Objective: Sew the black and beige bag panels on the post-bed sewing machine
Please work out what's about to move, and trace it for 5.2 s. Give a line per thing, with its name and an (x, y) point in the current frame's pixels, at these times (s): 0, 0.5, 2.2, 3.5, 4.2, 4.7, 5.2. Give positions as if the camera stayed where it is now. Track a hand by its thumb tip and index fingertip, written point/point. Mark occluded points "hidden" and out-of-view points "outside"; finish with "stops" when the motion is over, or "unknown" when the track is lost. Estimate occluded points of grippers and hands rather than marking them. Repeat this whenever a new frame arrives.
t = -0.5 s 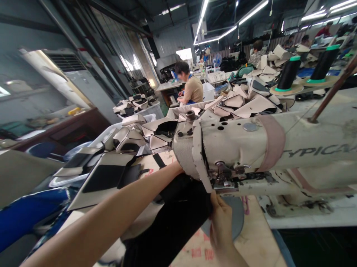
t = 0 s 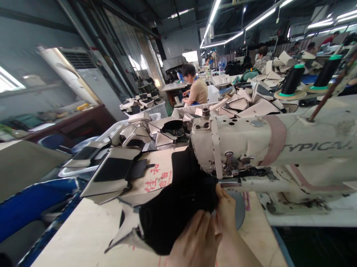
black and beige bag panel assembly: (170, 208) (166, 211) (170, 218) (173, 226) (174, 225) (172, 221) (169, 216)
left hand: (214, 229)/(217, 216) (215, 181)/(204, 182) (209, 177)/(214, 191) (210, 178)/(215, 192) (212, 178)/(214, 188) (208, 176)/(210, 182) (207, 174)/(211, 181)
right hand: (219, 184)/(210, 187) (216, 186)/(211, 185) outside (226, 219)/(223, 210) (218, 189)/(214, 196) (218, 189)/(217, 197) (218, 183)/(214, 189)

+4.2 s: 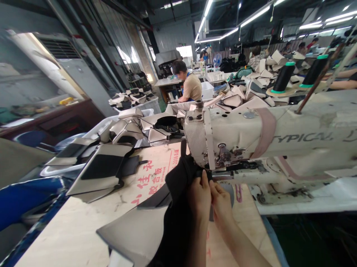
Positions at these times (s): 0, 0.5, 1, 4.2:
black and beige bag panel assembly: (166, 219) (165, 214) (162, 210) (119, 214)
small red thread snips: (238, 193) (238, 193) (238, 193) (206, 179)
left hand: (205, 172)/(207, 182) (202, 170)/(203, 176) (201, 168)/(204, 175) (164, 179)/(169, 184)
right hand: (211, 182)/(207, 189) (211, 182)/(210, 190) (211, 177)/(207, 182) (204, 191)/(201, 185)

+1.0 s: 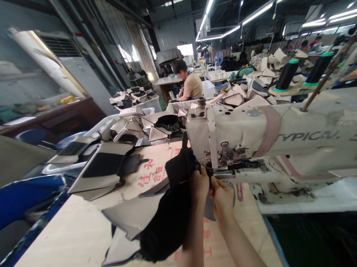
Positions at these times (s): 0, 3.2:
black and beige bag panel assembly: (163, 209) (120, 213)
small red thread snips: (240, 191) (208, 178)
left hand: (202, 168)/(206, 175) (165, 178)/(171, 184)
right hand: (212, 176)/(209, 182) (206, 190)/(202, 184)

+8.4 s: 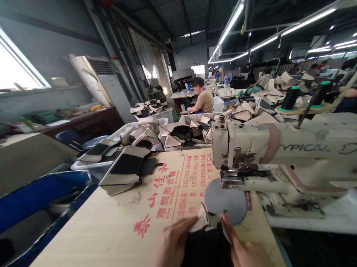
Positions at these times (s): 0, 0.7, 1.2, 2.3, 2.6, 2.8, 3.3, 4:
black and beige bag panel assembly: (206, 245) (222, 236) (222, 233) (226, 233) (227, 230) (225, 229) (222, 226) (227, 234)
left hand: (191, 232)/(203, 221) (211, 200)/(217, 197) (212, 192)/(216, 197) (217, 205)/(221, 202) (216, 203)/(224, 196) (212, 203)/(224, 194) (212, 199)/(223, 200) (205, 201)/(210, 199)
right hand: (235, 242)/(224, 216) (233, 207)/(226, 195) (228, 200)/(223, 199) (233, 205)/(224, 201) (229, 203)/(232, 212) (229, 203)/(233, 213) (228, 200)/(222, 193) (227, 199)/(223, 202)

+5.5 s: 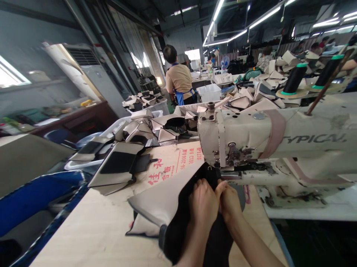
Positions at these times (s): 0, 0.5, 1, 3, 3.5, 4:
black and beige bag panel assembly: (181, 215) (182, 208) (182, 208) stops
left hand: (220, 186)/(209, 188) (214, 172)/(211, 181) (213, 172)/(211, 182) stops

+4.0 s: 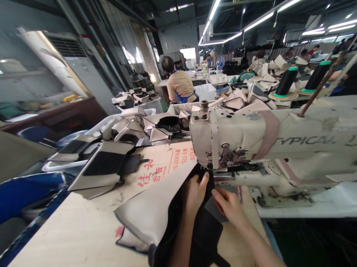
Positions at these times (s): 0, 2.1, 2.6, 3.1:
black and beige bag panel assembly: (170, 215) (182, 202) (183, 198) (180, 199)
left hand: (207, 174)/(204, 186) (205, 168)/(204, 174) stops

